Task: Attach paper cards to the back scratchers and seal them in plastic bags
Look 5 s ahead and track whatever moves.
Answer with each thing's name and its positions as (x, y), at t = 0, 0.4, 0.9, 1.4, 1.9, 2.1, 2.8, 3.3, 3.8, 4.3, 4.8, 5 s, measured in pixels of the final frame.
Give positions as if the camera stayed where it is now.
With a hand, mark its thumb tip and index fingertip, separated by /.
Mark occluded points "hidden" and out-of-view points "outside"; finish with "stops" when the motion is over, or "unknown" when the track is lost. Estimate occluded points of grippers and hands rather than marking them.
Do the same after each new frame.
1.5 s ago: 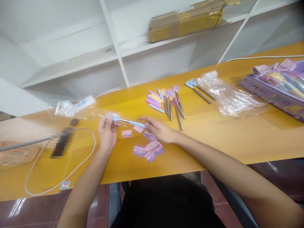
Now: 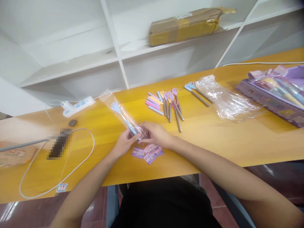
blue back scratcher with blue handle: (125, 118) (123, 120) (121, 118) (128, 118) (126, 116) (126, 115) (131, 118) (146, 138) (150, 164) (150, 171) (149, 174) (149, 177)
clear plastic bag: (121, 113) (118, 113) (119, 116) (126, 115) (123, 112) (122, 111) (128, 112) (146, 134) (150, 165) (150, 171) (150, 174) (150, 177)
left hand: (140, 134)/(140, 131) (134, 130)/(138, 131) (132, 127)/(133, 128) (135, 129)/(137, 127) (139, 134)/(139, 130) (139, 135)/(139, 131) (138, 136)/(142, 131) (147, 155)/(141, 158) (137, 133)/(135, 127) (140, 133)/(138, 130) (137, 130)/(137, 130) (137, 130)/(138, 130)
right hand: (139, 143)/(137, 128) (140, 140)/(136, 128) (139, 141)/(136, 124) (140, 135)/(139, 135) (141, 131)/(140, 126) (139, 134)/(143, 134) (141, 133)/(140, 142) (144, 124)/(147, 129) (141, 153)/(146, 154) (146, 135)/(150, 130) (149, 137)/(148, 130) (147, 137)/(147, 130)

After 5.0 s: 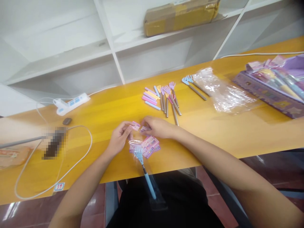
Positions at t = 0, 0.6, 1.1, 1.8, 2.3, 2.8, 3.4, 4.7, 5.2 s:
purple paper card: (145, 129) (145, 126) (142, 123) (137, 134) (139, 129) (138, 129) (139, 133) (139, 140) (139, 135)
left hand: (133, 126)/(134, 126) (133, 128)/(132, 129) (134, 128)/(133, 130) (133, 127)/(135, 130) (134, 129)/(133, 126) (135, 130)/(132, 126) (133, 129)/(135, 125) (132, 128)/(134, 126) (143, 143)/(143, 131)
right hand: (144, 134)/(144, 126) (145, 132)/(145, 123) (141, 126)/(141, 119) (136, 137)/(139, 134) (140, 127)/(134, 125) (138, 130)/(138, 125) (138, 132)/(138, 127) (137, 132)/(141, 131) (139, 129)/(142, 129)

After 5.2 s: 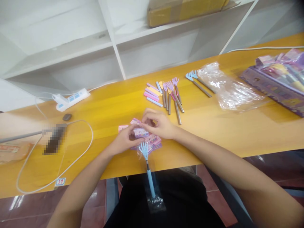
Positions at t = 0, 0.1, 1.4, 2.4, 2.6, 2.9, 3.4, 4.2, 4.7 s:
blue back scratcher with blue handle: (148, 169) (148, 170) (152, 173) (132, 122) (144, 104) outside outside stops
clear plastic bag: (148, 169) (148, 170) (151, 170) (129, 121) (142, 100) outside outside stops
purple paper card: (141, 132) (139, 134) (145, 135) (108, 105) (131, 78) outside (283, 51) stops
blue telescopic back scratcher: (198, 85) (198, 85) (198, 85) (198, 85) (198, 85) (198, 85) (198, 85) (182, 100) (170, 111)
left hand: (145, 141)/(145, 128) (145, 140)/(144, 131) (146, 141)/(147, 138) (116, 118)/(116, 114) (120, 122)/(122, 115) (134, 130)/(136, 125) (137, 133)/(139, 128) (140, 135)/(141, 133) (140, 136)/(142, 137)
right hand: (140, 125)/(143, 126) (140, 132)/(142, 131) (149, 144)/(140, 136) (144, 137)/(139, 130) (146, 114)/(144, 108) (280, 50)/(278, 44) unknown

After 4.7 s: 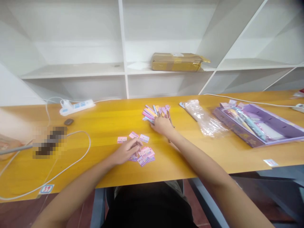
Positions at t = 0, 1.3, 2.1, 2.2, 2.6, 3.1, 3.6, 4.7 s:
blue telescopic back scratcher: (166, 128) (164, 123) (160, 125) (160, 124) (160, 123) (168, 132) (167, 130) (158, 127)
blue handle sleeve: (149, 120) (137, 138) (138, 139) (137, 137) (137, 137) (137, 139) stops
left hand: (140, 145)/(141, 147) (140, 140)/(142, 141) (139, 139)/(140, 137) (138, 138)/(139, 136) (137, 138)/(139, 135) (138, 140)/(140, 138) stops
right hand: (151, 122)/(156, 120) (161, 115)/(158, 124) (157, 119)/(155, 127) (158, 118)/(155, 125) (172, 109)/(162, 118) (166, 111)/(165, 122) (165, 112)/(164, 120) (166, 114)/(161, 122)

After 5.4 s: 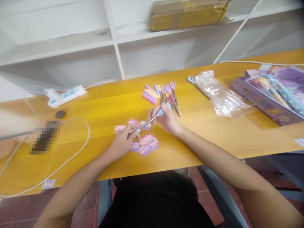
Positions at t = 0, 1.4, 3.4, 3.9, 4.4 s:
blue telescopic back scratcher: (153, 119) (149, 125) (246, 123) (226, 115) (184, 114)
blue handle sleeve: (136, 132) (138, 133) (141, 149) (143, 141) (137, 138)
left hand: (137, 132)/(139, 130) (139, 134)/(140, 132) (149, 155)/(146, 158) (143, 145)/(144, 146) (143, 142)/(144, 135)
right hand: (163, 104)/(154, 116) (155, 115)/(149, 129) unknown

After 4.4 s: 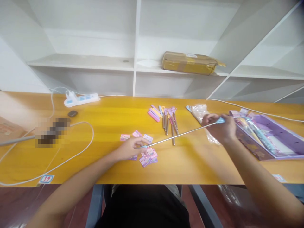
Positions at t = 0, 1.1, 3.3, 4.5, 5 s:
blue telescopic back scratcher: (184, 134) (152, 141) (233, 143) (210, 124) (153, 134)
blue handle sleeve: (143, 147) (141, 146) (149, 153) (146, 143) (143, 139)
left hand: (148, 151)/(149, 145) (147, 147)/(148, 144) (150, 155)/(153, 152) (143, 147)/(148, 142) (140, 142)/(144, 141)
right hand: (215, 110)/(211, 120) (160, 129)/(147, 139) unknown

